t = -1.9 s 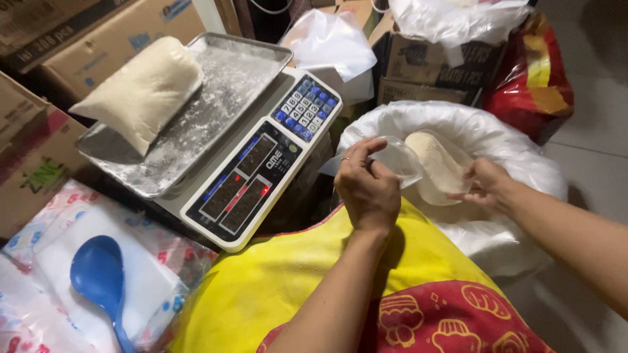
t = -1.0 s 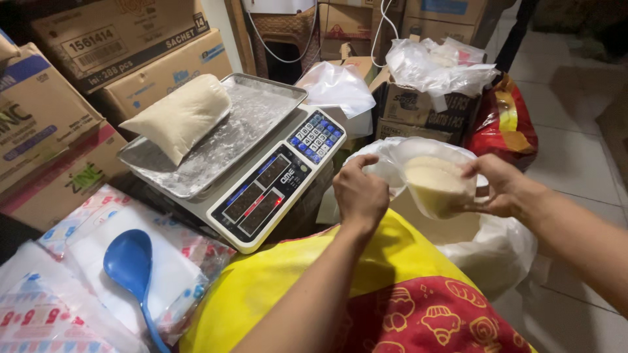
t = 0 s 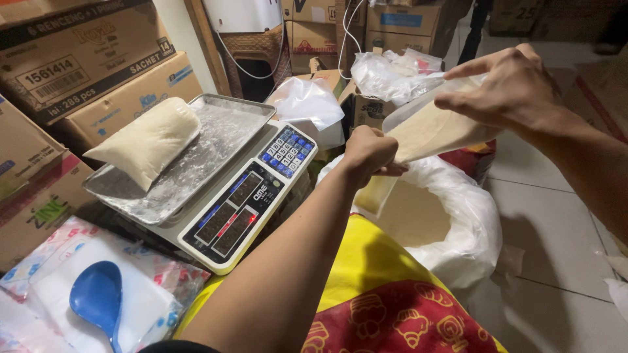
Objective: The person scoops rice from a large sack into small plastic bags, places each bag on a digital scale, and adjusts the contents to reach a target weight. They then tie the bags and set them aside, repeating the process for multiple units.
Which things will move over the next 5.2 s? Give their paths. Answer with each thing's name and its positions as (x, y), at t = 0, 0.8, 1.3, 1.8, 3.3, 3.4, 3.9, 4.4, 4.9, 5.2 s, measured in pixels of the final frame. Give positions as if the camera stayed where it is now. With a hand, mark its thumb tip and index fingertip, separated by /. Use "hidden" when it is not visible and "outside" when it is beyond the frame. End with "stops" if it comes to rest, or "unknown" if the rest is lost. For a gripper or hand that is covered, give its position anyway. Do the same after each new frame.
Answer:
translucent plastic scoop: (444, 123) (452, 117) (453, 118) (450, 152) (312, 114) (311, 114) (298, 104) (278, 74) (217, 53) (212, 59)
small clear plastic bag: (374, 192) (392, 194) (391, 195) (386, 197) (195, 162) (194, 162) (193, 164) (189, 156) (193, 155) (198, 157)
left hand: (389, 150)/(399, 149) (394, 148)/(409, 138) (393, 149)/(411, 138) (380, 156)/(392, 134) (150, 115)/(146, 114) (148, 114)/(149, 109) (162, 115)/(169, 112) (140, 103)/(143, 96) (164, 114)/(177, 111) (174, 122)/(180, 123)
right hand: (441, 102)/(454, 79) (455, 96)/(470, 70) (457, 98)/(471, 69) (474, 135)/(482, 130) (326, 97)/(337, 98) (325, 96)/(336, 97) (309, 83)/(323, 85) (287, 52)/(318, 52) (222, 24)/(227, 19) (210, 29)/(216, 20)

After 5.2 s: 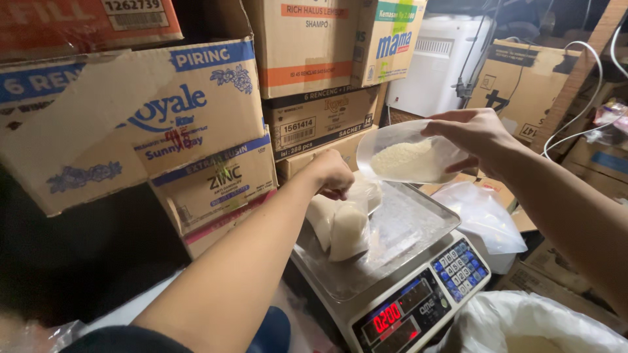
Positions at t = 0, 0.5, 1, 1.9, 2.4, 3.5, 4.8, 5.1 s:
translucent plastic scoop: (410, 152) (397, 154) (398, 152) (409, 172) (414, 163) (401, 156) (418, 168) (419, 174)
left hand: (345, 187)/(348, 188) (348, 184)/(355, 173) (346, 184)/(354, 171) (345, 167)/(351, 165) (329, 181)/(332, 175) (334, 198)/(337, 190) (332, 202)/(335, 192) (331, 205)/(334, 195)
right hand: (427, 131)/(430, 121) (401, 126)/(408, 113) (397, 125)/(404, 107) (429, 155)/(436, 156) (434, 142)/(436, 139) (419, 134)/(421, 122) (442, 149)/(443, 151) (443, 155)/(442, 155)

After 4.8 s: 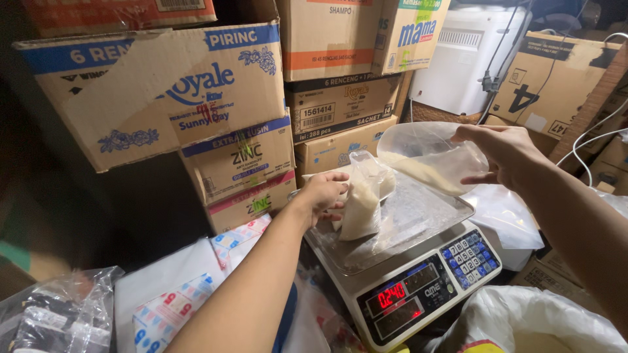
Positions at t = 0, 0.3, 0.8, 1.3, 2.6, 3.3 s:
translucent plastic scoop: (433, 157) (434, 163) (435, 153) (409, 143) (502, 283) hidden
left hand: (346, 187)/(349, 179) (345, 190)/(348, 181) (346, 189)/(349, 181) (350, 191)/(349, 180) (392, 229)/(391, 223) (531, 327)/(531, 318)
right hand: (458, 139)/(459, 141) (459, 145)/(458, 145) (459, 135)/(459, 129) (419, 124)/(424, 106) (536, 279)/(535, 282) outside

